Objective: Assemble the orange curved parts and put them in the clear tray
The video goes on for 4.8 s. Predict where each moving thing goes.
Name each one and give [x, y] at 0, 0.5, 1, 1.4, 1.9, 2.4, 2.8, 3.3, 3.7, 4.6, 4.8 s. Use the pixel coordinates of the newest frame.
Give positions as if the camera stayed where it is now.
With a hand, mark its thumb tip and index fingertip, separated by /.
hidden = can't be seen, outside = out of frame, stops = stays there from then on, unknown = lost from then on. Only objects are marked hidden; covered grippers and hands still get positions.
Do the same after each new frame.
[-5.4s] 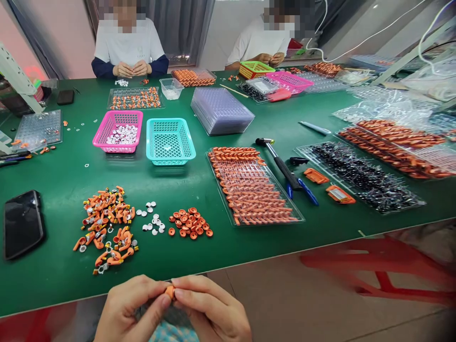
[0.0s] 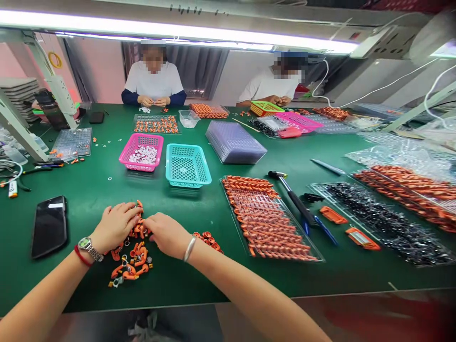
orange curved earbud shell: hidden [163, 267] [179, 273] [189, 271] [191, 281] [193, 292] [194, 296] [199, 295] [189, 287] [196, 301] [199, 308]
orange curved earbud shell: hidden hidden [168, 272] [172, 272] [173, 280] [176, 275] stops
left hand: [136, 215]/[142, 210] [145, 238]/[156, 235] [166, 267]/[174, 254] [169, 267]/[178, 268] [181, 280]/[187, 280] [181, 294]/[185, 291] [180, 290]/[185, 291] [184, 299]/[192, 291] [180, 294]/[184, 298] [179, 301]/[185, 307] [185, 306]/[183, 314]
right hand: [152, 234]/[147, 232] [170, 269]/[158, 266] [182, 277]/[174, 272] [191, 273]/[186, 265] [191, 288]/[189, 280] [192, 298]/[191, 295] [188, 305]/[191, 298] [191, 310]/[193, 295] [195, 315]/[197, 289] [193, 301]/[189, 307] [195, 308]/[190, 314]

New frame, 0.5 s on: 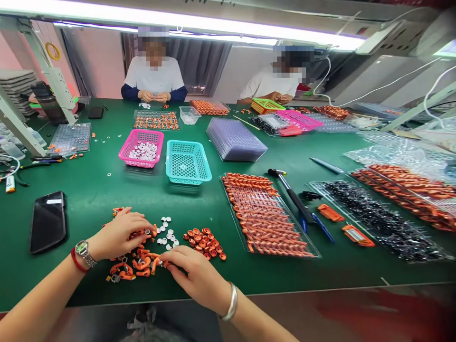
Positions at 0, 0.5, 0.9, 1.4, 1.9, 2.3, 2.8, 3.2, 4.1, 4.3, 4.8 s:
orange curved earbud shell: [162, 263] [178, 269] [188, 267] [190, 277] [192, 287] [194, 291] [199, 290] [189, 282] [195, 296] [198, 303] [200, 317]
orange curved earbud shell: hidden [168, 268] [171, 268] [172, 276] [175, 270] stops
left hand: [145, 234]/[156, 231] [166, 263]/[174, 250] [168, 263]/[177, 264] [181, 276]/[187, 275] [181, 289]/[184, 286] [179, 285]/[185, 286] [184, 294]/[191, 286] [179, 289]/[184, 292] [179, 295]/[185, 301] [185, 301]/[183, 308] [195, 324]/[187, 331]
right hand: [170, 264]/[158, 262] [181, 273]/[174, 268] [190, 268]/[186, 260] [191, 283]/[189, 275] [191, 293]/[190, 290] [188, 300]/[191, 292] [191, 304]/[193, 290] [195, 310]/[197, 284] [192, 296]/[188, 302] [194, 303]/[189, 309] [195, 322]/[191, 330]

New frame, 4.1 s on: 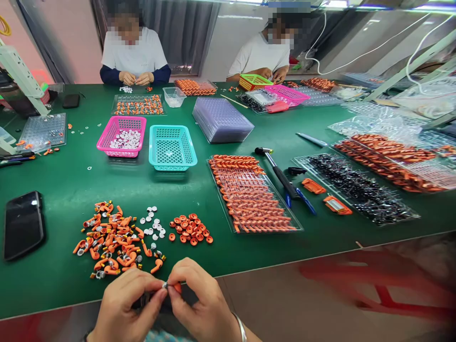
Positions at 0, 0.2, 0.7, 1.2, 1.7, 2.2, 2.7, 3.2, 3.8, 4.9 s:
orange curved earbud shell: [177, 287] [179, 294] [179, 309] [186, 320] [201, 286] [205, 267] [194, 269] [183, 278] [182, 281] [175, 285]
small white round disc: hidden hidden hidden hidden hidden hidden [172, 261] [169, 277] [169, 280] [167, 272]
left hand: [160, 289]/[166, 294] [165, 294]/[164, 301] [174, 317]/[168, 324] [165, 310]/[171, 335] [146, 283]/[156, 296] [162, 226]/[167, 231] [172, 261]/[177, 258] [168, 280]/[175, 274] [164, 280]/[171, 273] [161, 279]/[160, 262]
right hand: [174, 287]/[169, 294] [175, 294]/[169, 302] [174, 316]/[170, 323] [178, 326]/[174, 335] [194, 284]/[192, 287] [197, 265]/[198, 271] [183, 265]/[186, 273] [176, 275]/[177, 285] [174, 279]/[177, 289] [176, 288]/[175, 280]

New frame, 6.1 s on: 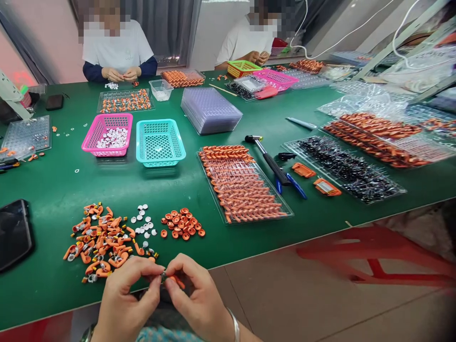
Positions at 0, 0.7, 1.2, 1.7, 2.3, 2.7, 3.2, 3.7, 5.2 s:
orange curved earbud shell: [177, 281] [199, 255] [195, 262] [183, 274] [182, 277] [179, 271] [182, 280] [163, 281] [168, 294]
small white round disc: [163, 276] [183, 249] [177, 259] [166, 272] [165, 274] [165, 280] hidden hidden hidden
round orange cap: hidden hidden [169, 254] [160, 272] hidden hidden hidden [161, 280] hidden
left hand: [156, 275]/[165, 275] [168, 241]/[169, 236] [165, 256]/[169, 251] [161, 278]/[162, 270] [160, 283]/[164, 278] [161, 287]/[165, 285] [156, 298]/[163, 309] [156, 289]/[151, 279] [167, 298]/[167, 293]
right hand: [167, 281]/[166, 283] [188, 248]/[188, 255] [181, 257]/[182, 265] [172, 271]/[174, 281] [169, 275]/[172, 284] [165, 281]/[169, 276] [157, 290]/[171, 286] [162, 277]/[163, 282] [172, 295]/[170, 285]

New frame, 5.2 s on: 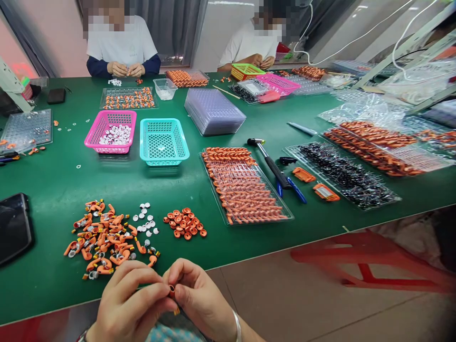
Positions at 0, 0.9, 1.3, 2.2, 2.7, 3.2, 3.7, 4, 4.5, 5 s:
orange curved earbud shell: [172, 293] [173, 297] [173, 296] [170, 302] [164, 299] [165, 295] [163, 291] [164, 287] [163, 287] [174, 299]
round orange cap: hidden hidden hidden hidden [164, 296] [163, 278] [165, 279] [164, 270] [168, 279] [166, 287]
left hand: [171, 296]/[171, 291] [163, 304]/[172, 298] [162, 299]/[170, 298] [164, 297]/[172, 296] [162, 290]/[167, 293] [160, 288]/[159, 278] [161, 284]/[158, 287] [161, 290]/[160, 293] [158, 287]/[167, 285] [163, 294]/[163, 299]
right hand: [176, 293]/[173, 283] [176, 297]/[171, 289] [176, 293]/[169, 289] [171, 307]/[169, 300] [170, 308]/[161, 295] [168, 301]/[164, 281] [166, 297]/[168, 281] [167, 294]/[171, 274] [161, 295]/[161, 268] [167, 299]/[172, 300]

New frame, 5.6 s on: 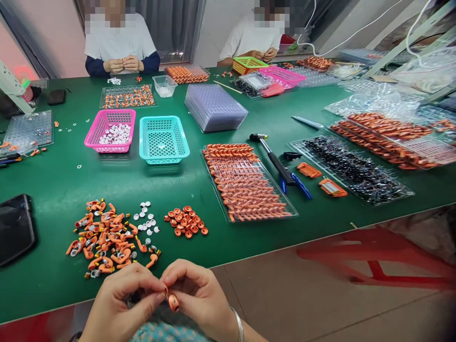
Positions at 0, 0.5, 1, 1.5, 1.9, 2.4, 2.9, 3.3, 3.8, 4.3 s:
orange curved earbud shell: [172, 301] [174, 302] [175, 302] [173, 294] [175, 295] [170, 289] [162, 293] [159, 289] stops
left hand: [162, 291]/[168, 295] [165, 292]/[170, 289] [163, 298]/[175, 292] [161, 298]/[170, 291] [165, 300]/[171, 294] [160, 296]/[168, 291] [164, 298]/[170, 292] [163, 293]/[168, 292] [160, 288]/[164, 291] [162, 287]/[166, 291]
right hand: [162, 297]/[166, 290] [164, 297]/[166, 290] [163, 302]/[165, 296] [163, 303]/[164, 295] [164, 303]/[165, 295] [171, 293]/[163, 294] [174, 291]/[158, 290] [174, 299]/[158, 291] [174, 290]/[159, 281] [173, 288]/[159, 283]

